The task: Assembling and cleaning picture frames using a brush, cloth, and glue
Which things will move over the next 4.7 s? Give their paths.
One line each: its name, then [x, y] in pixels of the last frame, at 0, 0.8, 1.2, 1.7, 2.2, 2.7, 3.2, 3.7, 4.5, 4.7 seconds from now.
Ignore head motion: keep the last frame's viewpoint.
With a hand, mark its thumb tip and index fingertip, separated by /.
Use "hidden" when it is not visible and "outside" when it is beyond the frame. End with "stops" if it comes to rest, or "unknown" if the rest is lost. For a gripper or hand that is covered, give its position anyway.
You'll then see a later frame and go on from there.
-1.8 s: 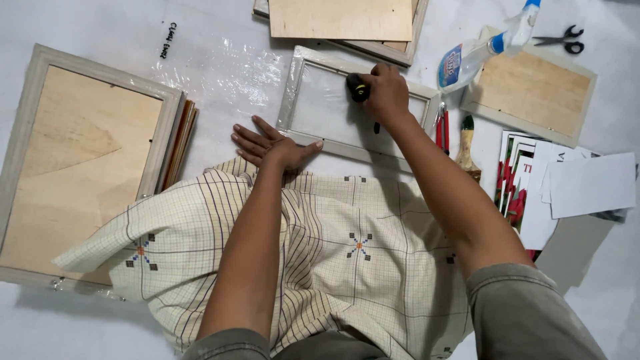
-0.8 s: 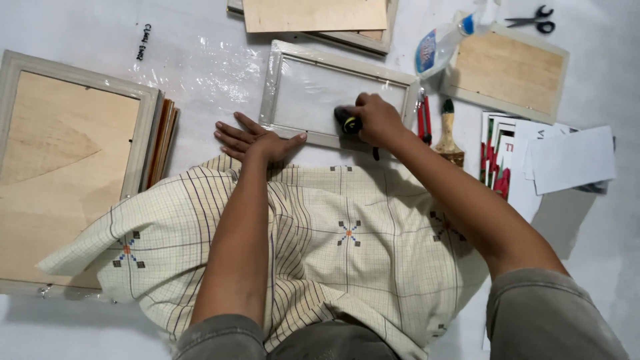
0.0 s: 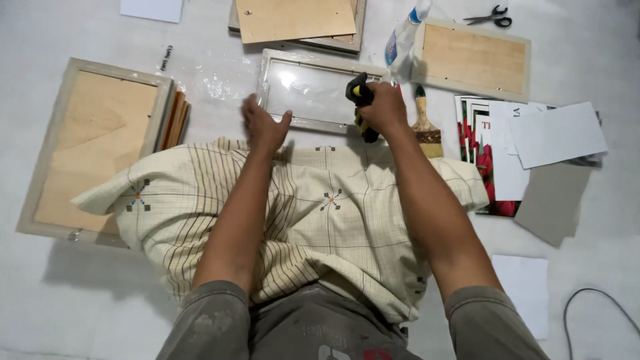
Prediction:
black and yellow cloth: [362, 100] [333, 108] [328, 129] [337, 110] [331, 111] [356, 88] [349, 117] [345, 130] [333, 108] [289, 88]
left hand: [290, 113]/[252, 94] [346, 106]/[340, 102] [321, 139]/[323, 122] [329, 115]/[331, 106] [320, 116]/[325, 109] [348, 88]/[357, 71] [345, 118]/[348, 105] [340, 127]/[346, 118] [323, 110]/[330, 100] [286, 93]/[286, 80]
right hand: [368, 109]/[363, 91] [358, 84]/[345, 105] [392, 78]/[386, 82] [408, 54]/[401, 52] [420, 46]/[414, 44] [434, 45]/[425, 42] [438, 43]/[426, 42] [436, 46]/[425, 43] [347, 125]/[350, 126] [352, 131]/[353, 131]

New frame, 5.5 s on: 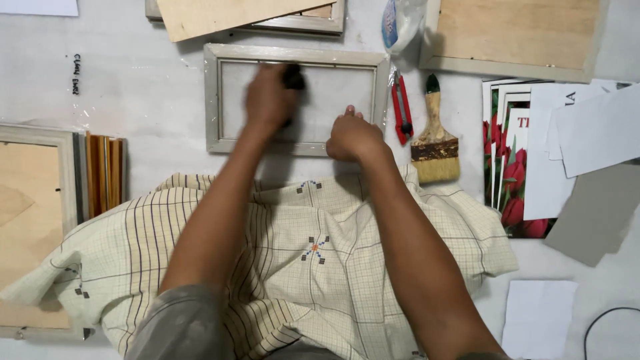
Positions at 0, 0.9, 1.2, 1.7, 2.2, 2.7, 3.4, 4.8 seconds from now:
black and yellow cloth: [292, 82] [273, 95] [244, 98] [300, 112] [312, 108] [245, 108] [294, 92] [251, 112]
left hand: [288, 92]/[289, 68] [279, 101]/[277, 82] [249, 104]/[248, 85] [304, 122]/[298, 121] [309, 117]/[302, 114] [247, 101]/[240, 117] [296, 107]/[294, 96] [237, 118]/[242, 109]
right hand: [342, 145]/[346, 122] [345, 106]/[354, 94] [341, 103]/[344, 103] [333, 66]/[352, 80] [332, 62]/[348, 76] [334, 62]/[343, 88] [338, 65]/[346, 90] [326, 70]/[344, 101]

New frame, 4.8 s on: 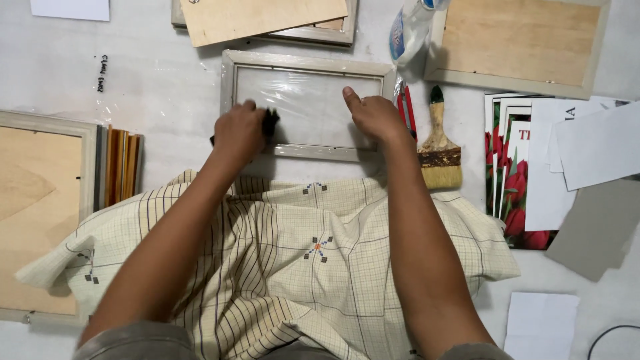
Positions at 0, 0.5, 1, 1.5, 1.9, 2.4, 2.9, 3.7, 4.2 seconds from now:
black and yellow cloth: [268, 123] [276, 80] [284, 130] [322, 107] [342, 110] [350, 122] [379, 81] [381, 97] [372, 131]
left hand: [255, 127]/[260, 119] [263, 76]/[267, 75] [273, 130]/[280, 125] [311, 106]/[318, 102] [333, 107]/[337, 103] [340, 115]/[345, 116] [373, 78]/[367, 78] [378, 100]/[372, 93] [361, 136]/[357, 133]
right hand: [346, 89]/[359, 117] [345, 100]/[360, 120] [351, 112]/[361, 119] [354, 119]/[369, 116] [362, 129]/[376, 107] [372, 128]/[375, 115] [420, 67]/[416, 45] [455, 46]/[446, 28] [448, 40]/[439, 23]

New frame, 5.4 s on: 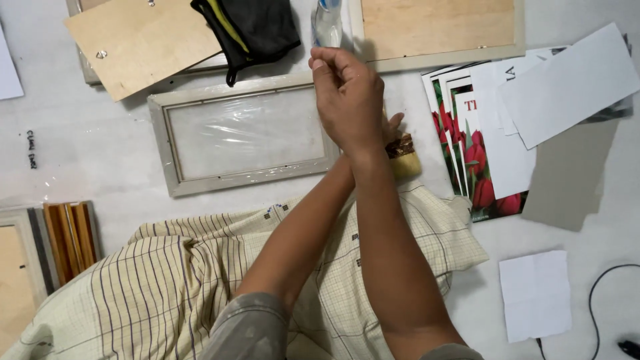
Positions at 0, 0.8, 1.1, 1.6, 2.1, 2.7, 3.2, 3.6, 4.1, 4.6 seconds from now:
wide paintbrush with green-tipped handle: [399, 142] [204, 167] [208, 177] [248, 133] [203, 161] [299, 128] [297, 140] [267, 138] [159, 124] [266, 118]
left hand: [399, 114]/[370, 96] [203, 165]/[195, 157] [211, 177]/[198, 176] [188, 202]/[130, 193] [199, 194]/[118, 177] [200, 182]/[126, 177] [203, 182]/[130, 175] stops
right hand: [316, 64]/[312, 53] [235, 148]/[223, 109] [224, 202]/[222, 186] [238, 134]/[237, 108] [201, 157]/[196, 139] [304, 124]/[302, 107] [298, 139]/[302, 121] [270, 139]/[279, 114] [165, 123]/[163, 107] [276, 104]/[273, 102]

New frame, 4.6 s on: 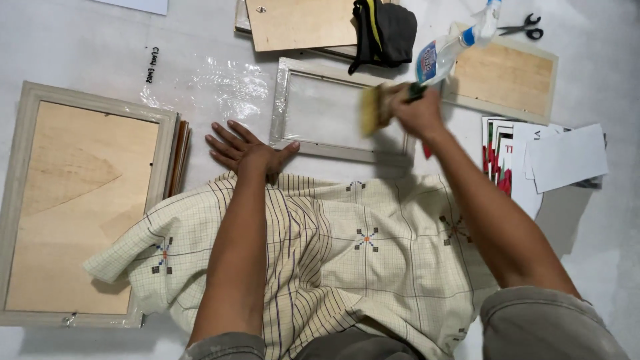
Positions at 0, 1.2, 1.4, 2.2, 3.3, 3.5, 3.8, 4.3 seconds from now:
wide paintbrush with green-tipped handle: [390, 103] [389, 117] [392, 92] [319, 102] [385, 104] [411, 102] [432, 106] [468, 148]
right hand: [400, 96]/[389, 96] [393, 125]/[383, 114] [398, 105]/[389, 92] [337, 111]/[323, 100] [386, 115]/[377, 101] [413, 108]/[407, 96] [428, 108]/[425, 100] [457, 126]/[467, 118]

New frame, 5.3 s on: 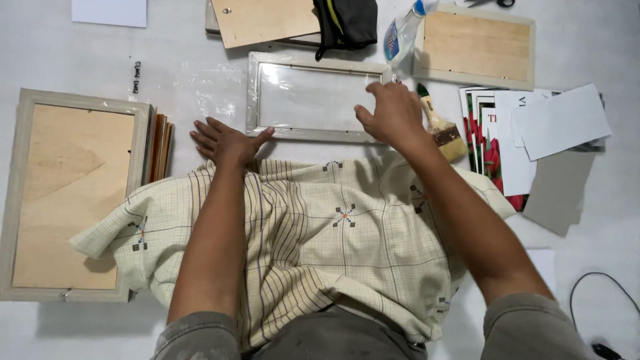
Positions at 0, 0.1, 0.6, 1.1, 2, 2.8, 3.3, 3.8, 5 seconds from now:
black and yellow cloth: [346, 20] [346, 20] [346, 20] [354, 26] [338, 91] [331, 113] [333, 119] [349, 114] [283, 76]
left hand: [276, 129]/[208, 119] [266, 116]/[207, 120] [234, 106]/[209, 93] [340, 31]/[308, 41] [333, 111]/[320, 95] [338, 125]/[324, 121] [312, 120]/[310, 119] [339, 119]/[345, 132] [264, 138]/[261, 136]
right hand: [362, 108]/[371, 92] [364, 111]/[372, 97] [371, 101]/[379, 93] [374, 92]/[381, 89] [338, 131]/[332, 105] [333, 131]/[345, 119] [332, 119]/[345, 98] [339, 126]/[344, 104] [289, 94]/[288, 90]

